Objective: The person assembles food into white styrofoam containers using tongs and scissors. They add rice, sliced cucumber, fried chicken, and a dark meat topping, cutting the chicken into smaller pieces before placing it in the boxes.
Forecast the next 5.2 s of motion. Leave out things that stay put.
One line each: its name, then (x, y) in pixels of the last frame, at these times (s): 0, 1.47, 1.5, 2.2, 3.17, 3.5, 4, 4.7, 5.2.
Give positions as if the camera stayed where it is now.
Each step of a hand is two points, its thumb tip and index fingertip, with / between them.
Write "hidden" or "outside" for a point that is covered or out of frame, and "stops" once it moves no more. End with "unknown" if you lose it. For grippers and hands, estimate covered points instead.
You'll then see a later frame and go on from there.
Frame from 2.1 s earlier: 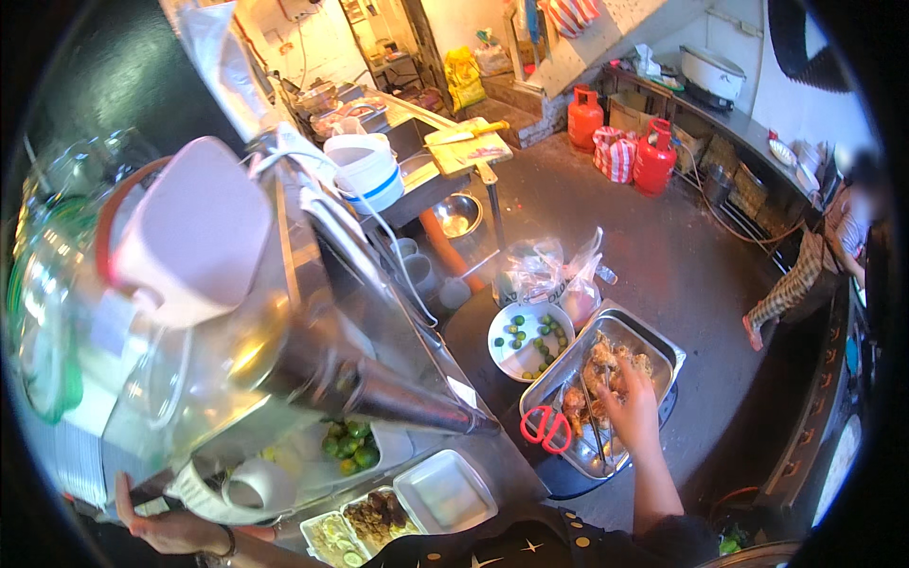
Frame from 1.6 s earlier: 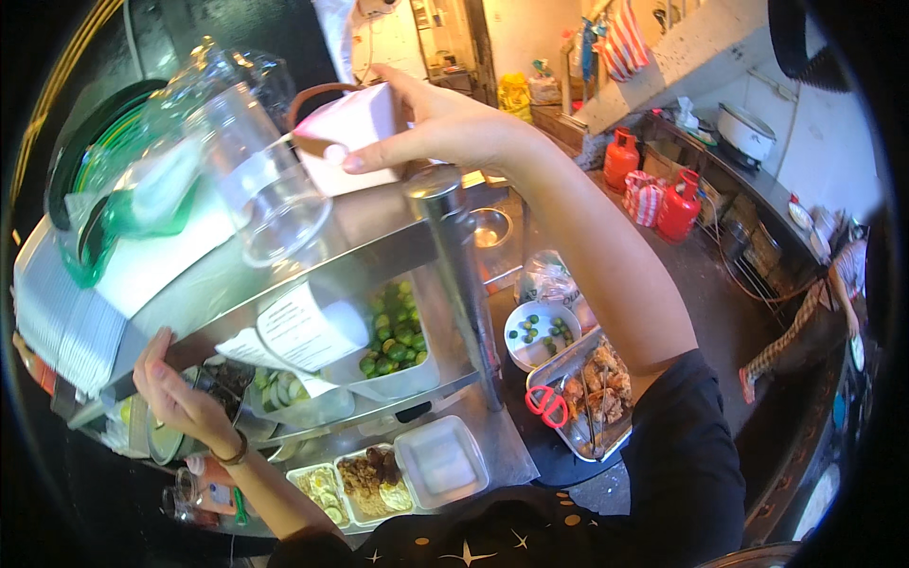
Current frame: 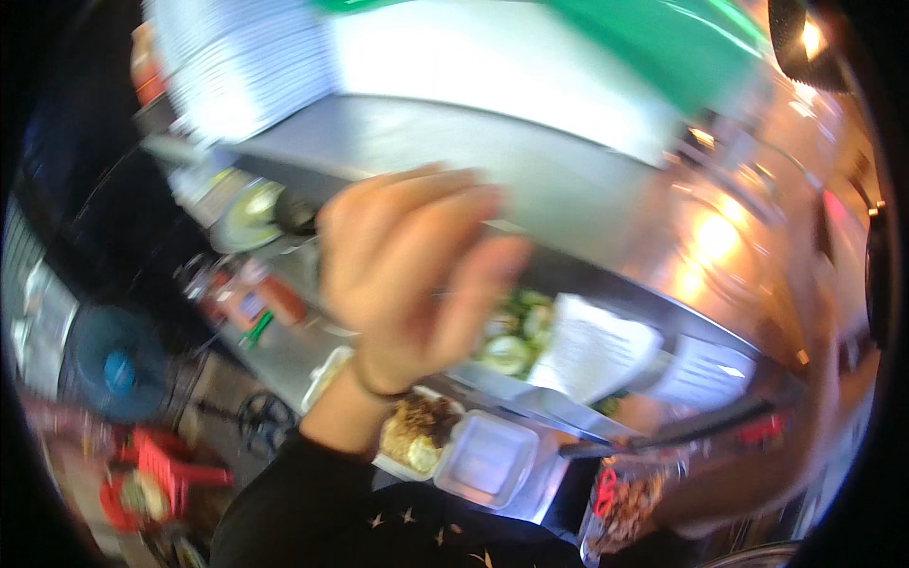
red-handled kitchen scissors: (606, 491) (606, 491) (606, 491) (606, 491) (599, 470) (613, 498) (540, 492) (449, 504) (493, 345)
metal tongs: (617, 528) (617, 528) (617, 528) (617, 528) (618, 540) (634, 556) (646, 532) (651, 549) (643, 551)
long paper order receipt: (589, 348) (589, 348) (589, 348) (589, 348) (589, 348) (589, 348) (589, 348) (589, 348) (571, 369)
left hand: (514, 243)/(484, 204) (311, 404)/(304, 391) (310, 406)/(303, 394) (328, 386)/(333, 374) (611, 486)/(609, 479) (612, 485)/(614, 475) (520, 500)/(532, 488) (495, 499)/(492, 475) (555, 394)/(529, 355)
right hand: (820, 305)/(870, 267) (542, 526)/(548, 514) (537, 522)/(539, 513) (529, 506)/(539, 501) (601, 562)/(618, 558) outside (651, 554)/(660, 548) outside outside

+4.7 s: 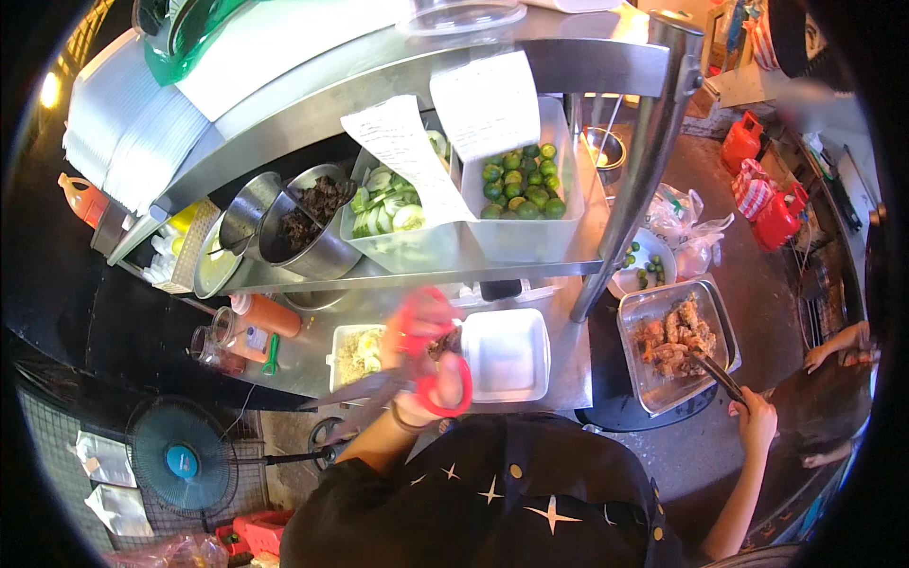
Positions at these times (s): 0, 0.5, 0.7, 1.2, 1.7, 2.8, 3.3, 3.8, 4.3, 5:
red-handled kitchen scissors: (412, 369) (337, 197) (346, 256) (353, 283) (345, 392) (299, 399) (294, 395) (336, 403) stops
metal tongs: (717, 375) (704, 379) (696, 371) (643, 357) (445, 353) (352, 392) (357, 398) (344, 381) stops
long paper order receipt: (409, 156) (416, 182) (425, 200) (429, 189) (449, 204) stops
small fried chicken piece: hidden hidden (683, 328) (610, 337) (417, 335) (339, 372) (339, 373) (351, 344) (346, 346) (346, 351)
left hand: (461, 352)/(438, 326) (408, 207)/(375, 192) (418, 268)/(380, 255) (408, 287)/(382, 276) (344, 411)/(367, 390) (299, 417)/(313, 408) (289, 406)/(302, 405) (342, 418)/(353, 400) (353, 412)/(362, 402) (346, 416)/(351, 411)
right hand: (738, 408)/(746, 392) (707, 425)/(711, 407) (700, 419)/(702, 401) (660, 398)/(659, 379) (489, 390)/(497, 369) (404, 421)/(415, 399) (416, 416)/(417, 404) (390, 409)/(389, 407) (376, 411)/(376, 415) (383, 409)/(385, 409)

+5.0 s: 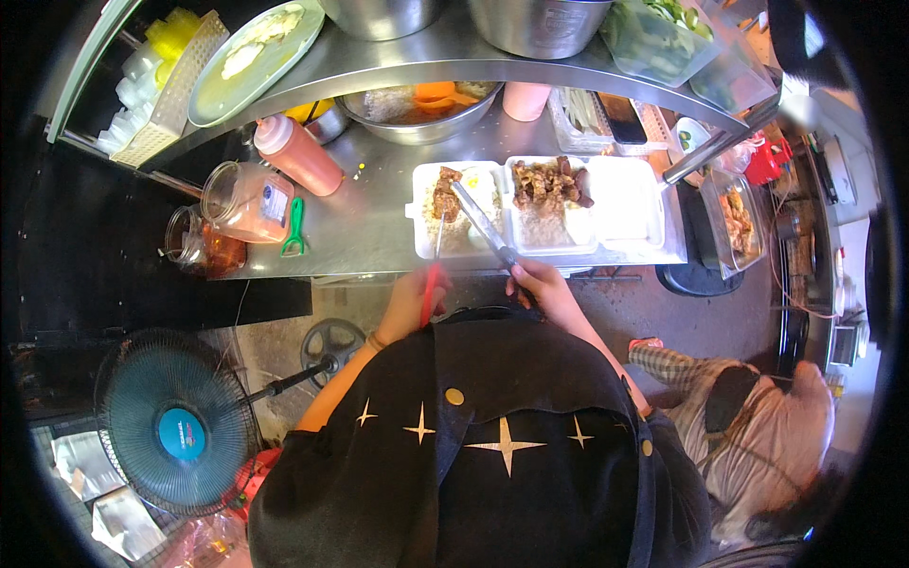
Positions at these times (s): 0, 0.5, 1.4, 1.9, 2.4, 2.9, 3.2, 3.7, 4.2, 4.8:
red-handled kitchen scissors: (435, 270) (432, 277) (432, 279) (427, 265) (426, 261) (386, 254) (445, 234) (537, 243) (580, 252) (587, 258)
metal tongs: (486, 227) (486, 234) (487, 238) (483, 238) (487, 237) (645, 223) (747, 267) (751, 246) (765, 267) (755, 262)
small fried chicken piece: (447, 195) (446, 206) (443, 232) (439, 227) (441, 217) stops
left hand: (439, 292)/(444, 283) (437, 298)/(443, 289) (442, 292)/(445, 294) (438, 284)/(439, 284) (426, 266)/(414, 265) (386, 266)/(382, 257) (447, 253)/(444, 241) (541, 264)/(529, 253) (586, 271)/(574, 260) (588, 277)/(580, 267)
right hand: (513, 268)/(503, 270) (517, 274)/(508, 278) (526, 260)/(526, 259) (529, 249)/(529, 241) (523, 253)/(518, 235) (668, 272)/(675, 245) (745, 290)/(754, 293) (751, 273)/(756, 277) (766, 288)/(769, 287) (757, 281)/(759, 284)

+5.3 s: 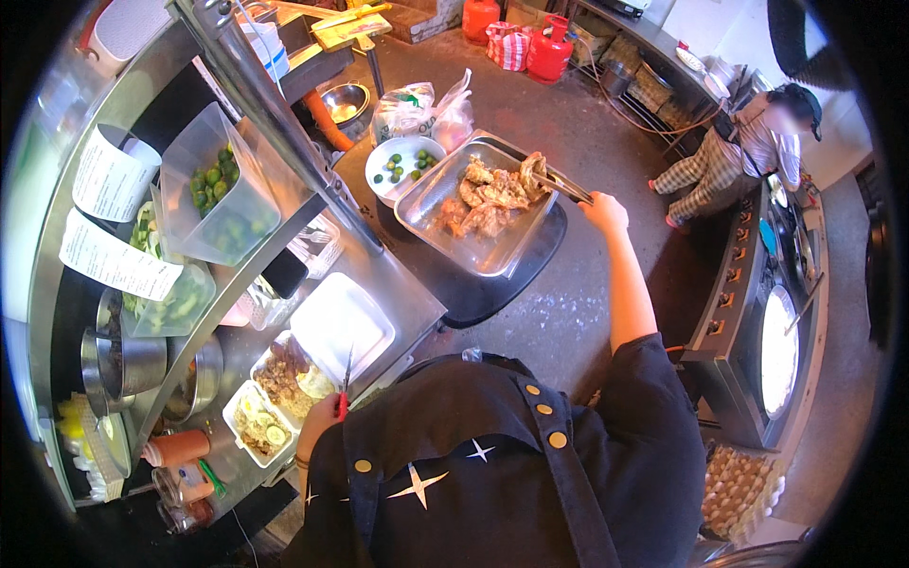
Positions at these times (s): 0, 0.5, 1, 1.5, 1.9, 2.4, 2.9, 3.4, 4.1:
red-handled kitchen scissors: (342, 396) (342, 394) (295, 418) (258, 468) (237, 475) (208, 492) (244, 482) (286, 463) (289, 457)
metal tongs: (564, 186) (568, 186) (319, 346) (248, 392) (290, 394) (277, 408) (267, 411) (293, 404) (295, 416)
large fried chicken piece: (531, 175) (521, 170) (295, 363) (239, 417) (225, 429) (215, 397) (249, 407) (284, 408) (291, 419)
left hand: (353, 410)/(344, 405) (348, 406)/(342, 399) (299, 425)/(286, 415) (266, 477)/(268, 471) (251, 490)/(258, 481) (221, 515)/(230, 499) (256, 499)/(260, 480) (297, 473)/(300, 464) (297, 467)/(300, 456)
right hand: (580, 204)/(589, 203) (595, 205)/(600, 197) (363, 332)/(358, 316) (274, 384)/(257, 362) (318, 406)/(319, 389) (300, 428)/(291, 405) (298, 426)/(295, 420) (323, 410)/(327, 400) (319, 412)/(326, 402)

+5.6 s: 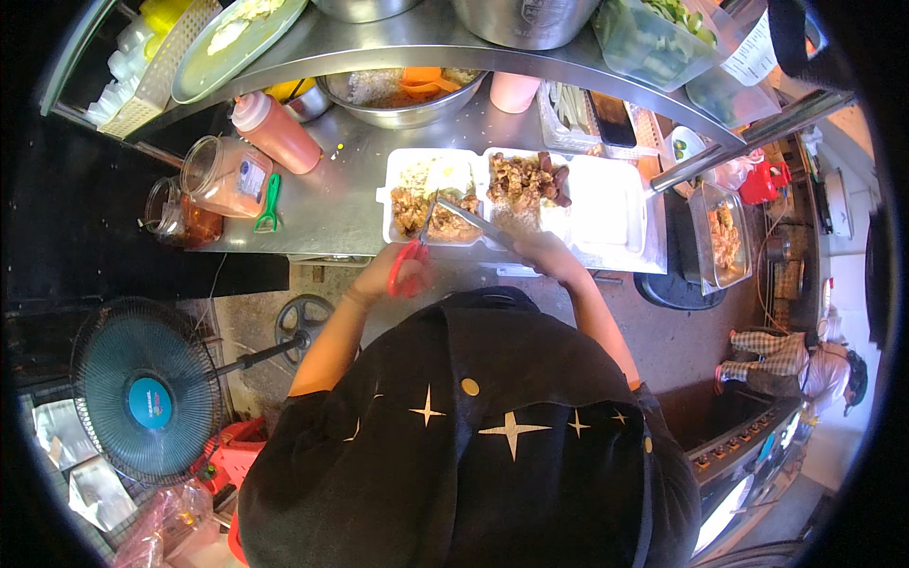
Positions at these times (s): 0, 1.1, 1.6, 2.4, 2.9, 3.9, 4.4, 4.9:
metal tongs: (480, 224) (487, 201) (482, 210) (500, 210) (485, 231) (515, 214) (506, 209) (491, 227)
large fried chicken piece: (453, 220) (470, 192) (461, 198) (463, 191) (454, 222) (484, 196) (473, 187) (460, 218)
left hand: (423, 267)/(426, 271) (433, 272)/(432, 261) (430, 269)/(431, 271) (431, 274)/(438, 262) (424, 268)/(425, 266) (428, 264)/(446, 255) (437, 275)/(444, 248) (433, 281)/(441, 271)
right hand: (515, 243)/(514, 256) (522, 239)/(519, 239) (520, 247)/(513, 255) (529, 251)/(520, 257) (523, 257)/(527, 272) (541, 252)/(542, 251) (530, 257)/(531, 247) (525, 263)/(519, 270)

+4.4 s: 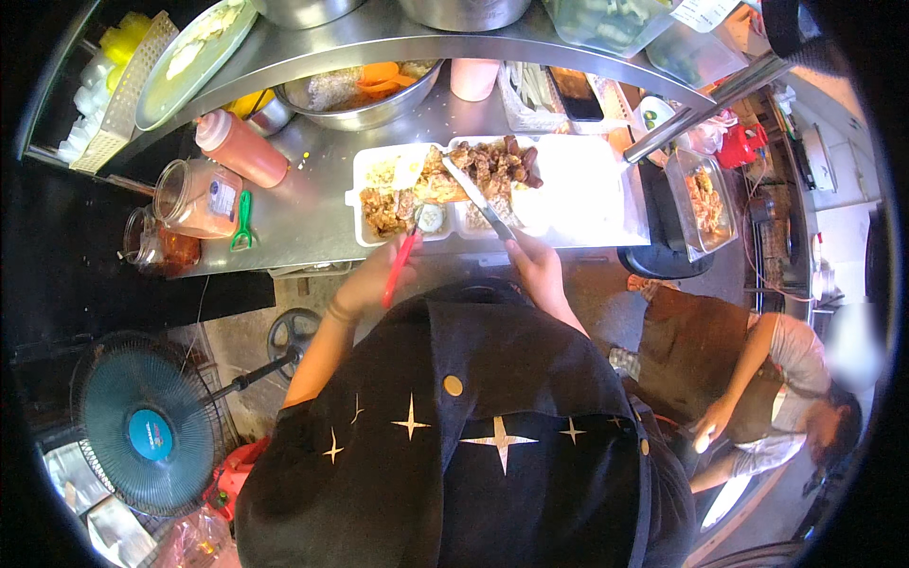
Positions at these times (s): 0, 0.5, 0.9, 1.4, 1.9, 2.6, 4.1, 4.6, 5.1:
metal tongs: (477, 197) (464, 217) (458, 223) (469, 217) (472, 226) (465, 205) (481, 205) (471, 216) (465, 223)
large fried chicken piece: (442, 179) (432, 212) (428, 217) (437, 210) (445, 221) (431, 184) (434, 184) (430, 204) (429, 214)
left hand: (415, 271)/(419, 244) (412, 278)/(419, 267) (414, 271)/(417, 269) (415, 272)/(417, 269) (419, 261)/(415, 267) (429, 272)/(428, 268) (411, 273)/(416, 249) (417, 270)/(419, 258) (419, 262)/(420, 265)
right hand: (507, 243)/(508, 233) (503, 250)/(498, 258) (494, 250)/(492, 259) (501, 248)/(502, 252) (510, 250)/(512, 245) (500, 248)/(490, 251) (511, 247)/(514, 235) (504, 253)/(499, 249) (499, 250)/(502, 250)

